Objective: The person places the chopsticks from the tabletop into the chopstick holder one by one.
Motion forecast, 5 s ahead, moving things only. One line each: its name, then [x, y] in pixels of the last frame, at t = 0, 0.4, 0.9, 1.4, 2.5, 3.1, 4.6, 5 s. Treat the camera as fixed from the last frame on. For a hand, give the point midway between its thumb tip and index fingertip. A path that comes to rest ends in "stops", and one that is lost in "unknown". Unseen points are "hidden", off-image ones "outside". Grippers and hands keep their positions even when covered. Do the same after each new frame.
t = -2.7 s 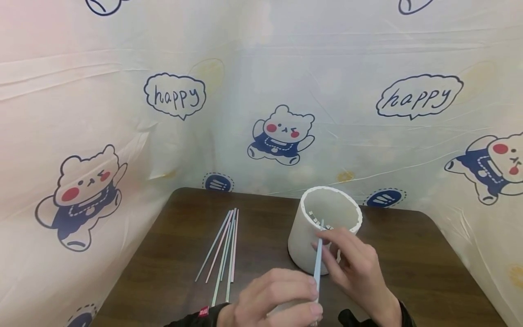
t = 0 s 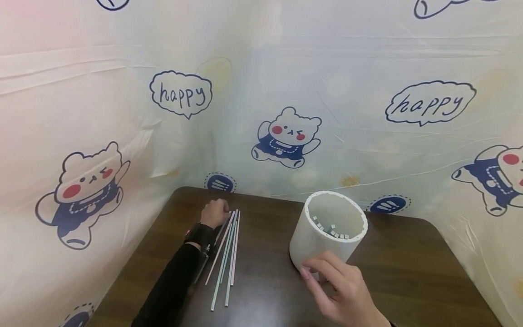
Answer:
light blue chopstick: [219, 238] hidden hidden hidden [320, 257] [337, 223] hidden hidden
left hand: [225, 215] [224, 220] [219, 211] [234, 173] unknown
right hand: [303, 274] [283, 291] [294, 282] [306, 263] [314, 245] [327, 220] [327, 235] [310, 258]

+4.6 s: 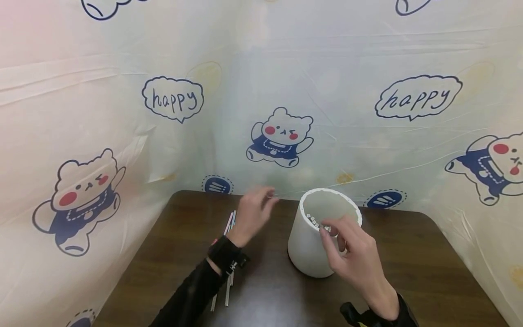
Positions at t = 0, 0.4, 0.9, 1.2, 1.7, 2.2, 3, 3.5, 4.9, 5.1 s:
pink chopstick: [218, 249] [218, 249] [212, 259] [203, 252] [182, 236] [223, 169] [305, 253] [321, 223] hidden hidden
left hand: [275, 198] [231, 211] [224, 220] [221, 220] [216, 194] [231, 177] [306, 300] [325, 247] [318, 219] [316, 217]
right hand: [320, 232] [304, 255] [298, 262] [302, 259] [303, 255] [307, 243] [304, 248] [321, 217] stops

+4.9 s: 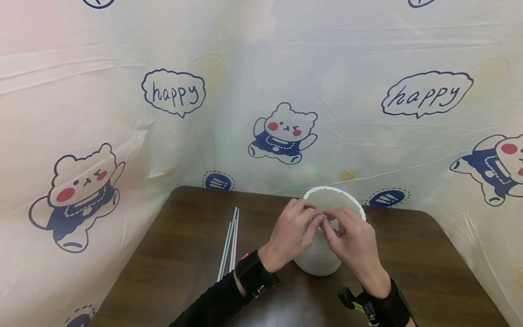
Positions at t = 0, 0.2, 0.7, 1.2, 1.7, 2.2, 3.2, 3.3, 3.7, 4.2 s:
light blue chopstick: [228, 243] [228, 243] [228, 243] [228, 243] [228, 243] [228, 243] [224, 210] [228, 215] hidden [296, 267]
left hand: [322, 218] [320, 216] [259, 190] [233, 210] [231, 214] [231, 211] [232, 163] [237, 160] [252, 180] [284, 276]
right hand: [323, 220] [323, 220] [309, 244] [277, 285] [274, 294] [277, 290] [307, 260] [309, 258] [309, 249] [293, 256]

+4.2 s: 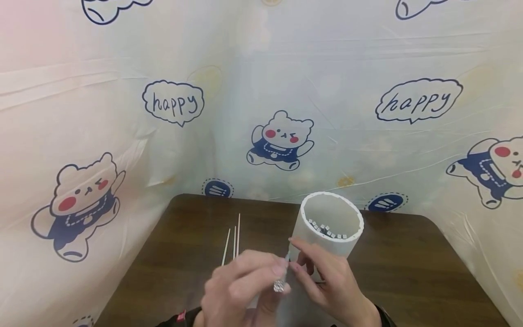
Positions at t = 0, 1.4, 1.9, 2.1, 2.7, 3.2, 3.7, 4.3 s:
light blue chopstick: [286, 263] [319, 212] hidden hidden hidden hidden hidden hidden
light green chopstick: [225, 253] [225, 253] [225, 253] [225, 253] [225, 253] [225, 253] [225, 253] [224, 271]
left hand: [280, 278] [314, 213] [309, 210] [310, 214] [304, 221] [249, 214] [219, 287] [207, 310]
right hand: [291, 260] [314, 210] [308, 212] [307, 215] [305, 221] [309, 224] [274, 281] [266, 317]

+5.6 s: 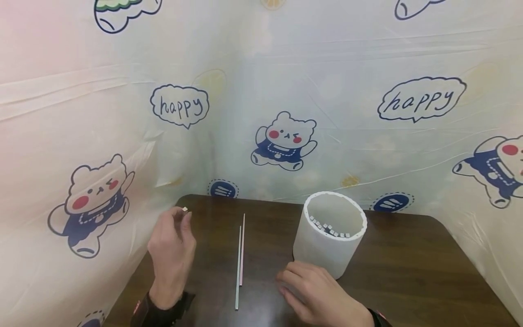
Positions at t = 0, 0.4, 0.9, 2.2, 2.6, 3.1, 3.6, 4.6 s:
light green chopstick: [183, 213] [225, 244] [265, 268] [314, 213] hidden hidden hidden hidden
light green chopstick: [239, 267] [239, 267] [239, 267] [239, 267] [239, 267] [239, 267] [239, 267] [226, 263]
left hand: [182, 215] [209, 226] [262, 269] [311, 197] [312, 206] [308, 216] [272, 215] [225, 292]
right hand: [276, 292] [272, 259] [273, 272] [308, 206] [308, 210] [305, 219] [308, 217] [293, 266]

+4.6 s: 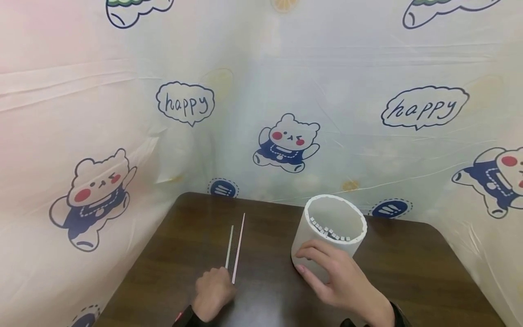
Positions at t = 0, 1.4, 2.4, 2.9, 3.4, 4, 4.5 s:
light green chopstick: [227, 262] [264, 255] [264, 251] [262, 222] [281, 231] [319, 264] hidden
left hand: [223, 292] [255, 278] [286, 278] [281, 238] [283, 256] [318, 296] [357, 247]
right hand: [295, 267] [299, 261] [301, 271] [310, 261] [306, 244] [318, 251] [344, 225]

